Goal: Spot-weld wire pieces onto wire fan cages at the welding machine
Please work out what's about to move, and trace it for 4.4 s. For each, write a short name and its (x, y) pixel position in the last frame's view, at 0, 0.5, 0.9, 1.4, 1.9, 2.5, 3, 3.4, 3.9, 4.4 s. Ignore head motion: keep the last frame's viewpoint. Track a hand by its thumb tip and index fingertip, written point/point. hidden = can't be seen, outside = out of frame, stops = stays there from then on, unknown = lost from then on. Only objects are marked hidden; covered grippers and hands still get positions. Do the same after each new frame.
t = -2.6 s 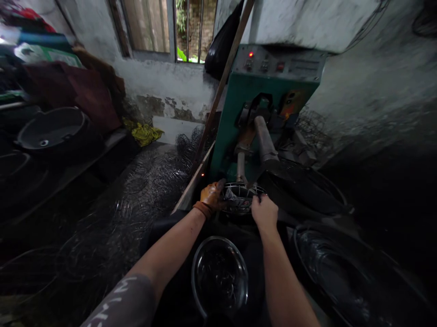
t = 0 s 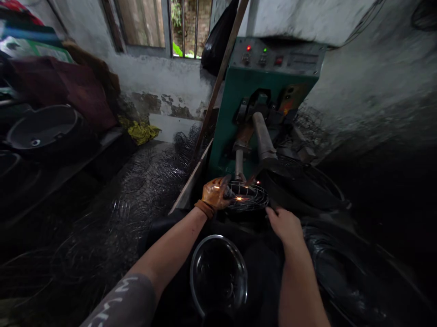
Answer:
left hand: (230, 200)/(229, 177) (225, 197)/(223, 177) (228, 198)/(226, 177) (232, 199)/(231, 176) (222, 199)/(217, 181) (232, 199)/(232, 178) (234, 198)/(235, 178) (232, 199)/(230, 176) (240, 198)/(237, 177) (218, 203)/(214, 179)
right hand: (264, 207)/(264, 213) (246, 194)/(246, 195) (252, 194)/(252, 196) (256, 195)/(256, 198) (245, 194)/(246, 196) (252, 195)/(252, 199) (255, 196)/(255, 199) (255, 195)/(254, 198) (259, 197)/(257, 200) (259, 197)/(260, 200)

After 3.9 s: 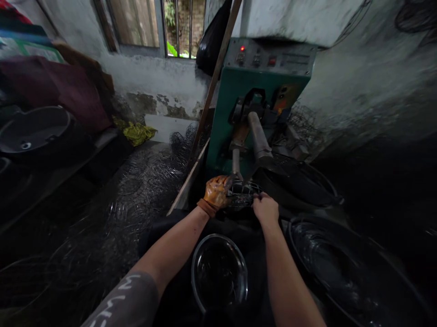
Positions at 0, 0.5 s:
left hand: (238, 197)/(234, 177) (216, 203)/(212, 179)

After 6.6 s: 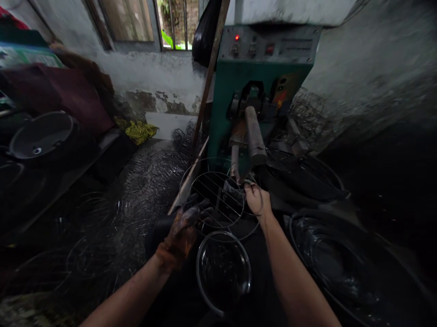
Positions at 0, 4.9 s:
left hand: (184, 214)/(195, 206) (192, 204)/(195, 194)
right hand: (245, 184)/(243, 187) (239, 217)/(234, 225)

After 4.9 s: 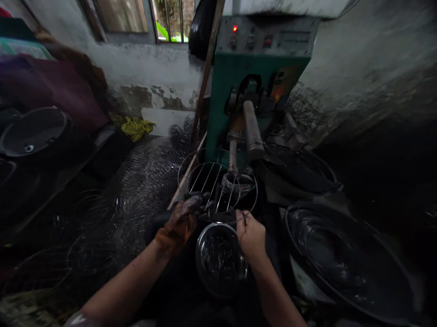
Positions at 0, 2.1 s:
round wire fan cage with outer ring: (217, 186) (218, 174)
right hand: (237, 209)/(233, 218) (238, 190)/(235, 196)

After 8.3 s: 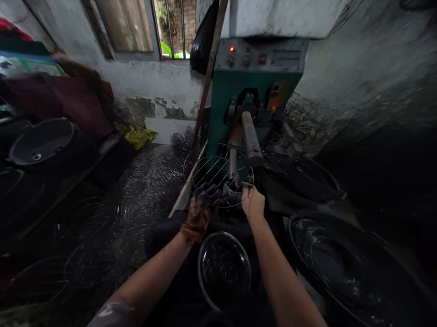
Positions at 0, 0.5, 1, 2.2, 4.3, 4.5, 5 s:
round wire grille: hidden hidden hidden hidden (205, 210) (217, 252) (238, 219)
thin wire ring: hidden hidden hidden hidden (354, 270) (320, 254) (259, 222)
right hand: (244, 186)/(243, 187) (245, 184)/(242, 187) (251, 216)/(250, 217) (324, 265)/(319, 258) (378, 255)/(381, 264) (328, 239)/(324, 235) (278, 244)/(269, 233)

